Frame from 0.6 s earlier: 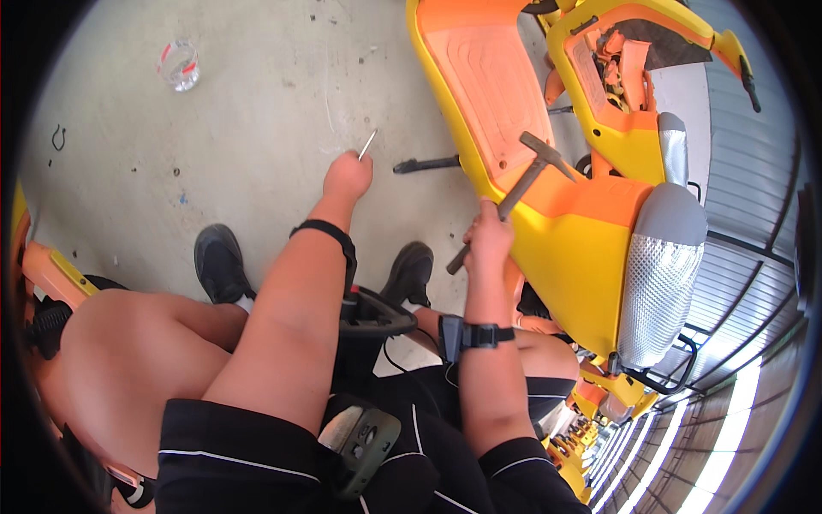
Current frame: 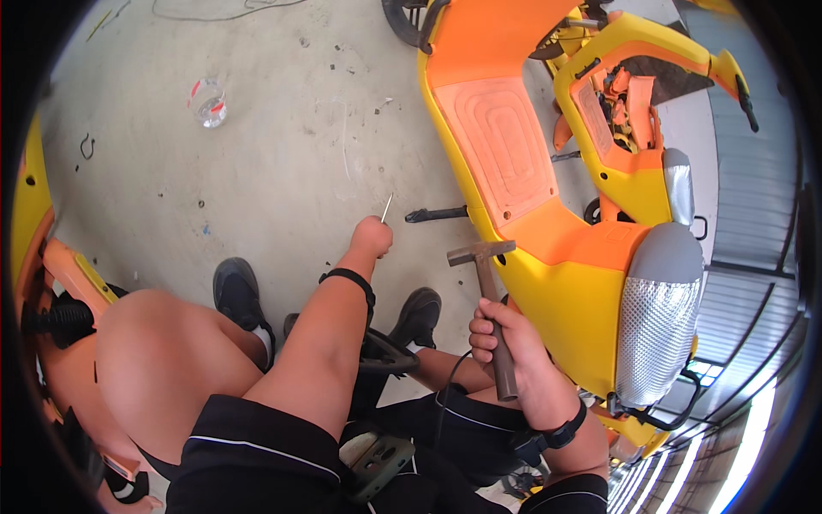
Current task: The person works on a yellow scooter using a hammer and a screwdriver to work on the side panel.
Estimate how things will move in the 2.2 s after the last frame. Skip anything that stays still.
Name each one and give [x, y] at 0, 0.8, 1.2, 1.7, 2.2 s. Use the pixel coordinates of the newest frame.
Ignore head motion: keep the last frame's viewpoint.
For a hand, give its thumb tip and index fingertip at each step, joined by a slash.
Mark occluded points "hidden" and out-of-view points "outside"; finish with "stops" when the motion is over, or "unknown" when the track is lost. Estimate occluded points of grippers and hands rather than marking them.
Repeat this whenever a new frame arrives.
hammer with dark handle: [491, 298] [522, 177] [476, 163] [468, 146] [456, 139]
screwdriver with thin metal shaft: [384, 213] [383, 205] [376, 212] [361, 208] [356, 209]
left hand: [382, 232]/[383, 236] [389, 213]/[388, 217] [382, 221]/[381, 226] [367, 219]/[365, 223] [359, 219]/[359, 223]
right hand: [485, 300]/[483, 316] [511, 186]/[508, 209] [465, 175]/[466, 200] [453, 161]/[454, 180] [439, 158]/[441, 174]

